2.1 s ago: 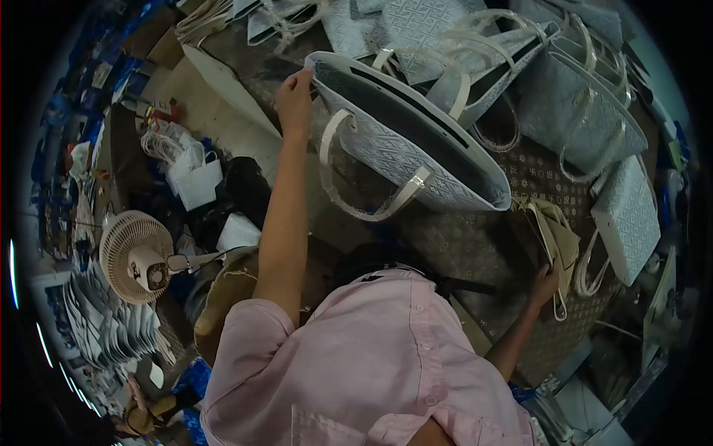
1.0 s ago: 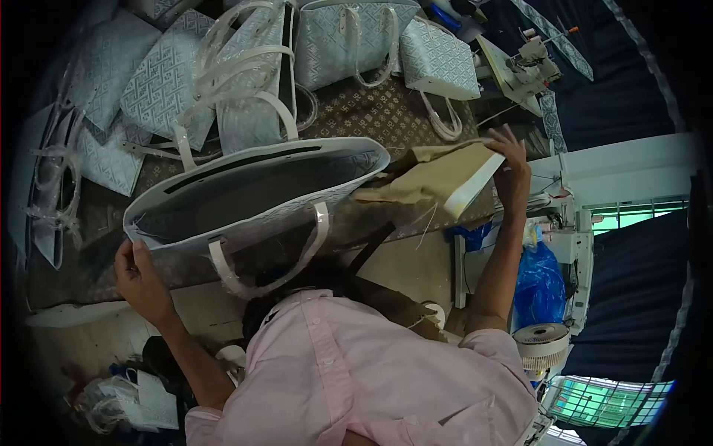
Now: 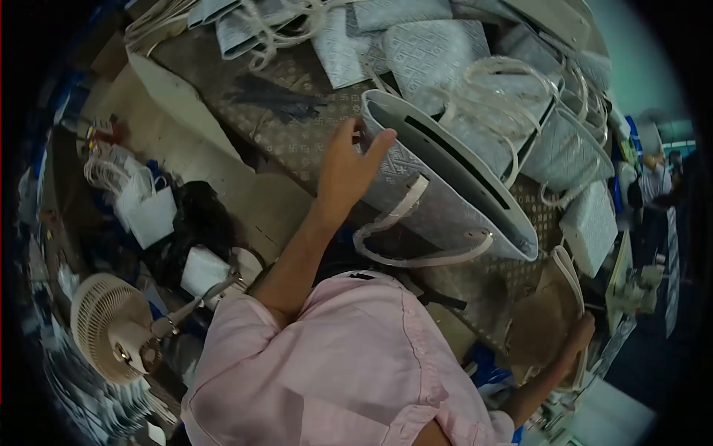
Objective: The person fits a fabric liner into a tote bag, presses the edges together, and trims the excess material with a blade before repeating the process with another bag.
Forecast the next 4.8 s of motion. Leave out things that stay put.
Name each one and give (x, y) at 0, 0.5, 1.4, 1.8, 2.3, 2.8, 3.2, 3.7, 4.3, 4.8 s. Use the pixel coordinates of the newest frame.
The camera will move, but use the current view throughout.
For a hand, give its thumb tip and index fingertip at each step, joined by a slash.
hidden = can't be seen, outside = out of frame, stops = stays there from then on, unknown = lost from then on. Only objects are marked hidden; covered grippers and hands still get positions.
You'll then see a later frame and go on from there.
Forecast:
silver patterned tote bag: (443, 184) (413, 172) (448, 221) (442, 204) (436, 190) (444, 180) (434, 185) (438, 192) (441, 193) (447, 186)
tan fabric liner with cream trim: (548, 318) (609, 258) (483, 149) (453, 142) (441, 149) (439, 153) (434, 191) (429, 181) (434, 168) (439, 165)
left hand: (386, 133)/(361, 126) (378, 133)/(362, 112) (392, 125)/(383, 91) (389, 125)/(382, 92) (414, 130)/(417, 90) (411, 129)/(401, 90) (384, 140)/(381, 116) (388, 145)/(391, 118) (393, 147)/(391, 127) (398, 147)/(396, 122)
right hand: (581, 312)/(580, 318) (647, 284)/(643, 275) (545, 213)/(548, 198) (513, 190)/(510, 176) (503, 199)/(494, 182) (471, 168)/(465, 162) (466, 204)/(477, 208) (426, 168)/(428, 145) (412, 156)/(440, 155) (413, 155)/(446, 157)

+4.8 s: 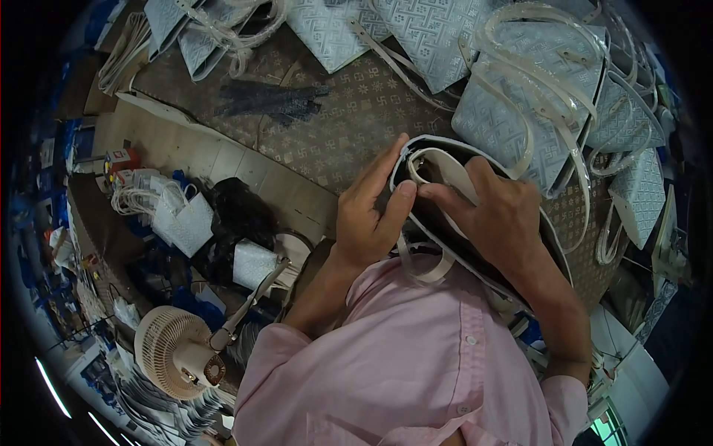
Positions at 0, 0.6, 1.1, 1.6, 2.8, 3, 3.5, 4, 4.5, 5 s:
silver patterned tote bag: (474, 234) (474, 234) (475, 237) (487, 237) (489, 240) (488, 239) (507, 242) (503, 214) (499, 222) (489, 226)
tan fabric liner with cream trim: (462, 206) (461, 205) (461, 210) (473, 213) (478, 217) (477, 216) (503, 231) (504, 216) (501, 227) (493, 229)
left hand: (406, 185)/(399, 144) (407, 184)/(401, 142) (404, 179)/(399, 143) (417, 172)/(406, 159) (415, 165)/(407, 158) (409, 161)/(404, 154) (427, 154)/(408, 154) (430, 151)/(416, 137) (400, 151)/(421, 170) (392, 160)/(415, 176)
right hand: (426, 195)/(472, 191) (423, 187)/(471, 189) (421, 194)/(467, 189) (422, 199)/(464, 192) (412, 211)/(457, 186) (409, 210)/(455, 187) (427, 208)/(471, 138) (412, 215)/(447, 209) (401, 195)/(423, 199) (398, 202)/(411, 208)

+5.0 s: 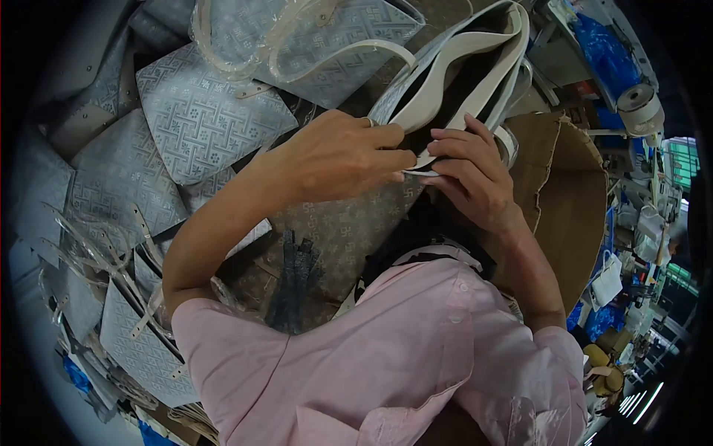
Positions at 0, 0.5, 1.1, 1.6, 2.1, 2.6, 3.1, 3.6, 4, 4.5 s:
silver patterned tote bag: (459, 95) (471, 86) (470, 82) (477, 122) (474, 135) (490, 121) (461, 176) (510, 148) (515, 131) (527, 130)
tan fabric liner with cream trim: (462, 91) (471, 80) (470, 76) (473, 121) (461, 132) (471, 109) (448, 175) (508, 146) (513, 131) (524, 129)
left hand: (388, 183)/(407, 163) (400, 188)/(409, 173) (409, 194)/(411, 180) (458, 291)/(454, 261) (474, 33)/(454, 24) (451, 58)/(444, 51) (516, 150)/(515, 142) (555, 141)/(545, 136) (545, 136)/(545, 134) (557, 133)/(562, 131)
right hand: (427, 181)/(438, 170) (428, 182)/(447, 181) (444, 175)/(445, 155) (503, 56)/(483, 51) (488, 44)/(469, 48) (491, 175)/(488, 187) (484, 214)/(473, 213) (573, 122)/(564, 125) (538, 103)/(537, 109) (538, 110)/(531, 116)

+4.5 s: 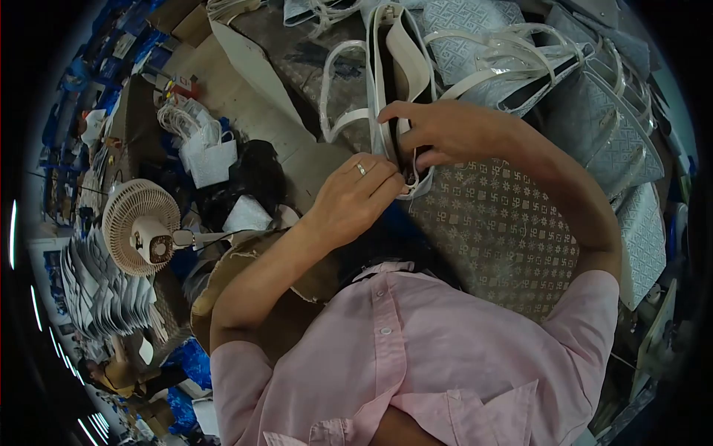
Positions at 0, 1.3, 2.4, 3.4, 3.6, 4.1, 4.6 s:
silver patterned tote bag: (399, 95) (409, 111) (396, 121) (400, 116) (403, 115) (410, 104) (406, 92)
tan fabric liner with cream trim: (399, 80) (411, 87) (398, 98) (401, 95) (404, 94) (410, 86) (406, 83)
left hand: (395, 193)/(397, 185) (391, 148)/(393, 138) (377, 140)/(367, 133) (379, 153)/(374, 136) (378, 157)/(373, 136) (389, 154)/(381, 140) (394, 158)/(396, 149)
right hand: (421, 166)/(415, 149) (420, 140)/(442, 139) (409, 155)/(427, 151) (410, 154)/(425, 153) (411, 155)/(424, 152) (413, 151)/(429, 152) (408, 156)/(423, 152)

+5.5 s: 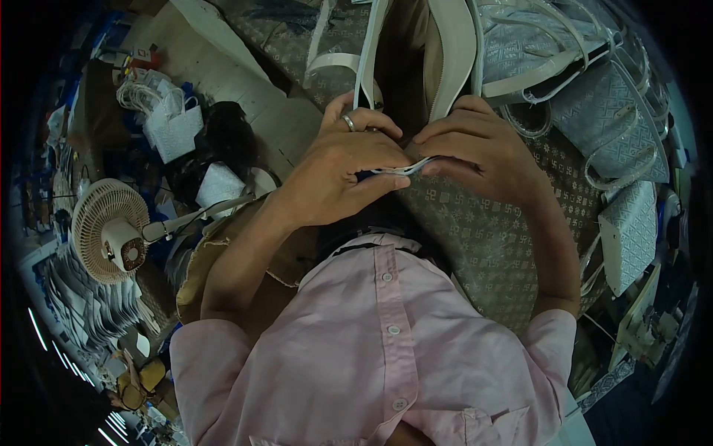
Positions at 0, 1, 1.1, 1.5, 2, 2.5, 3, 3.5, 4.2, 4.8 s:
silver patterned tote bag: (414, 72) (418, 86) (417, 80) (447, 75) (479, 101) (471, 95) (470, 91) (463, 96) (451, 89) (442, 67)
tan fabric liner with cream trim: (414, 61) (420, 76) (417, 69) (453, 61) (487, 91) (477, 87) (475, 83) (467, 92) (455, 83) (445, 65)
left hand: (402, 182)/(405, 175) (376, 174)/(378, 134) (373, 161)/(374, 126) (413, 119)/(446, 111) (457, 166)/(469, 166) (442, 175)/(450, 175) (433, 200)/(446, 182) (416, 197)/(439, 180) (405, 187)/(441, 169) outside
right hand: (429, 174)/(429, 153) (402, 190)/(419, 181) (409, 177)/(427, 170) (443, 176)/(459, 171) (458, 208)/(477, 197) (446, 206)/(464, 196) (443, 205)/(459, 189) (435, 204)/(448, 193) (420, 199)/(432, 189) (388, 198)/(412, 208)

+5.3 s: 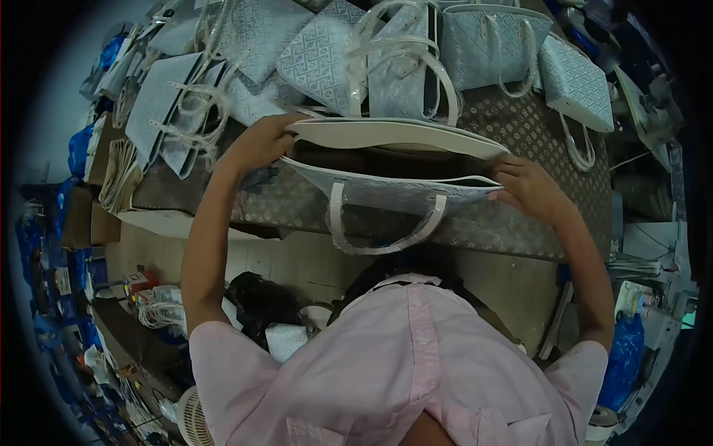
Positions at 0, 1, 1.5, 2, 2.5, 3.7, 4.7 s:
silver patterned tote bag: (392, 173) (392, 179) (402, 171) (411, 162) (421, 165) (408, 174) (382, 160)
tan fabric liner with cream trim: (394, 154) (393, 157) (401, 158) (411, 153) (418, 151) (404, 158) (387, 154)
left hand: (293, 136)/(304, 127) (295, 145)/(298, 151) (296, 160)/(289, 163) (320, 173)/(299, 179) (490, 187)/(474, 175) (471, 186)/(459, 177) (358, 183)/(355, 190)
right hand: (494, 200)/(505, 185) (487, 190)/(503, 174) (495, 185)/(499, 162) (501, 174)/(498, 154) (506, 180)/(506, 152) (504, 180)/(502, 168) (448, 185)/(431, 167)

